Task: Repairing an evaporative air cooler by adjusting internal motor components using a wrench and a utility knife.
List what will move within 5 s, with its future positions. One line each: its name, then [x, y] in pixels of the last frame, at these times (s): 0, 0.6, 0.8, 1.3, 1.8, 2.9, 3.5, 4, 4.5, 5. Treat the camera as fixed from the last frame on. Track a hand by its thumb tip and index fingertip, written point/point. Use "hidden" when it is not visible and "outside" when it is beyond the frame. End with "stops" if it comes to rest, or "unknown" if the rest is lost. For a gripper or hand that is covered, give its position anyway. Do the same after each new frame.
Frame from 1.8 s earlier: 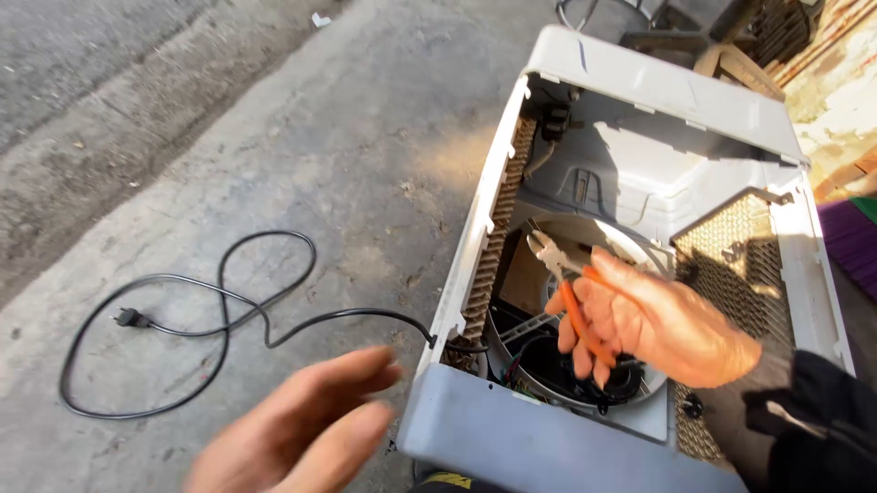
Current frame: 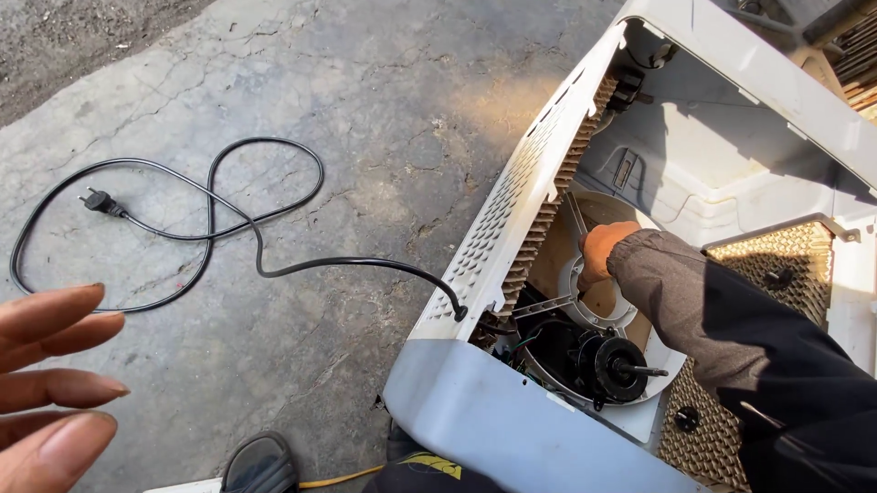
left hand: [111, 429]/[100, 299] [149, 432]/[142, 297] [153, 432]/[145, 298] [160, 435]/[156, 301] [163, 437]/[159, 302] [170, 442]/[156, 305] [167, 469]/[162, 323] [175, 473]/[171, 335] [192, 467]/[188, 344] outside/[219, 380]
right hand: [577, 285]/[592, 257] [578, 287]/[589, 259] [577, 289]/[587, 259] [574, 289]/[584, 258] [576, 290]/[589, 257] [578, 294]/[585, 268] [600, 278]/[603, 272] [601, 287]/[606, 276] [600, 281]/[596, 269] [603, 291]/[606, 270]

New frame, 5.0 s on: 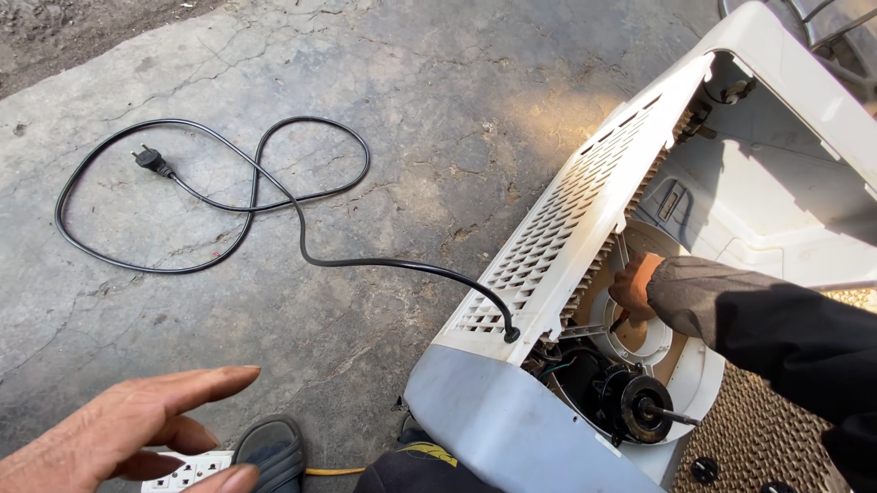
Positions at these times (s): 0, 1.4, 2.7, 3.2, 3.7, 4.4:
orange-handled pliers: [621, 318] hidden outside outside hidden hidden
green utility knife: hidden hidden outside outside outside [807, 480]
left hand: [236, 481]/[255, 360] [254, 443]/[264, 331] outside/[658, 450] [606, 412]/[633, 341] [533, 380]/[562, 351] [584, 387]/[582, 295]
right hand: [633, 323]/[638, 301] [658, 300]/[652, 303] outside outside outside outside/[776, 452]

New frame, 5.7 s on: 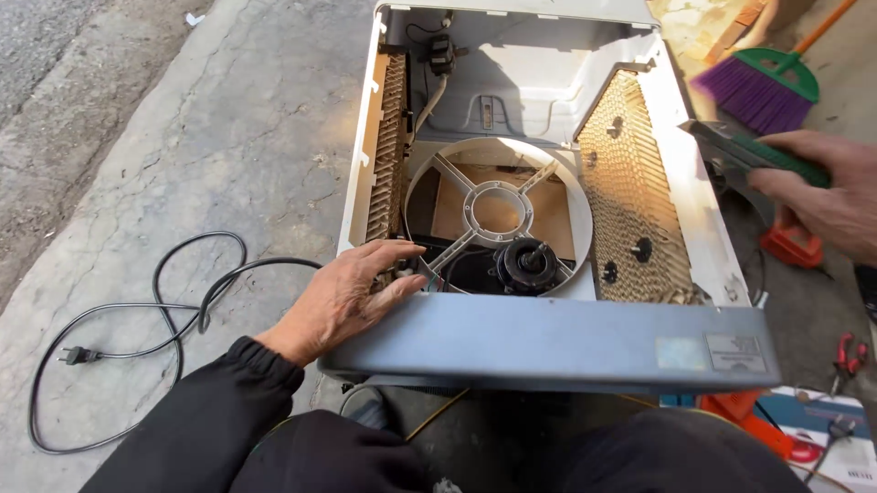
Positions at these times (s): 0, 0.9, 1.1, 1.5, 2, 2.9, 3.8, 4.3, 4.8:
green utility knife: [761, 155] [713, 242] [690, 261] [670, 299] [652, 346] [592, 349] [482, 312] [493, 218] [495, 224]
white and blue evaporative air cooler: [521, 192] [520, 208] [523, 204] [509, 205] [526, 214] [515, 215] [499, 211] [490, 190] [498, 196]
left hand: [420, 283]/[424, 251] [354, 318]/[323, 257] [345, 360]/[315, 315] [325, 358]/[290, 319] [265, 261]/[252, 245] [380, 376]/[363, 384] [311, 334]/[301, 334] [222, 228]/[208, 219] [401, 189]/[396, 184]
right hand: [752, 174]/[750, 147] [695, 264]/[726, 281] [677, 282]/[680, 299] [698, 330]/[658, 304] [635, 354]/[643, 349] [575, 359]/[572, 355] [470, 330]/[475, 343] [499, 219]/[515, 229] [494, 226]/[505, 231]

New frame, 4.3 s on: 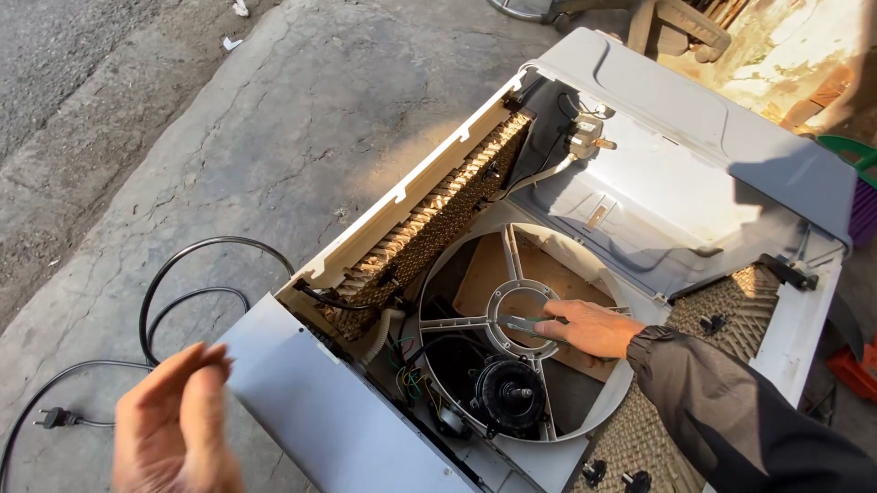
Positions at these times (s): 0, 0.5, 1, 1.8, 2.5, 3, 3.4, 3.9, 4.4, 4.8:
left hand: [210, 366]/[196, 351] [429, 302]/[422, 288] stops
right hand: [535, 325]/[552, 336] [526, 319]/[536, 323] [527, 322]/[535, 319] [528, 321]/[531, 319] [542, 329]/[538, 315] stops

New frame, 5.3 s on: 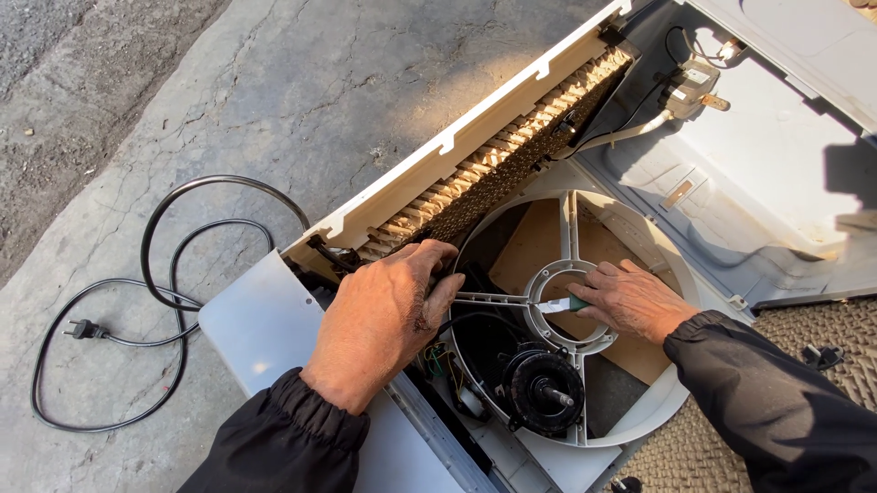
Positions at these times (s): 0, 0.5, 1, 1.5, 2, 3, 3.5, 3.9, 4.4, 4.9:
green utility knife: [571, 303] [583, 312] [584, 321] [567, 318] [565, 314] [563, 309] [552, 308] [553, 310] stops
left hand: [457, 277]/[450, 259] [456, 277]/[451, 262] [455, 277]/[450, 260] [461, 279]/[451, 260] [464, 281]/[450, 258] [490, 295]/[488, 277] [539, 286]/[537, 301] [538, 292]/[537, 307] [541, 298]/[544, 310] [545, 302]/[549, 311]
right hand: [577, 314]/[571, 293] [576, 298]/[574, 318] [577, 311]/[584, 326] [566, 311]/[573, 326] [561, 308]/[573, 327] [562, 306]/[563, 308] [552, 306]/[557, 314] stops

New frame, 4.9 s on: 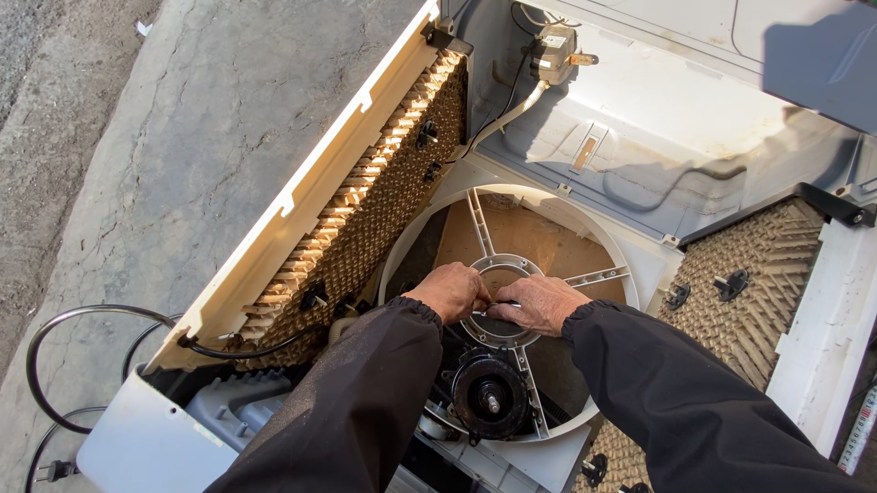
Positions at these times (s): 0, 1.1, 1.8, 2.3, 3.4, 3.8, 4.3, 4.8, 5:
green utility knife: [496, 310] [493, 305] [491, 307] [490, 308] [515, 307] [507, 312] [512, 307] [504, 312] [506, 313]
left hand: [484, 303]/[491, 310] [484, 297]/[491, 304] [485, 299]/[490, 303] [485, 301]/[494, 307] [451, 292]/[449, 295] [458, 327]/[445, 311] stops
right hand: [490, 309]/[495, 310] [491, 306]/[499, 306] [499, 307]/[508, 305] [486, 307]/[498, 314] [506, 319]/[512, 308] stops

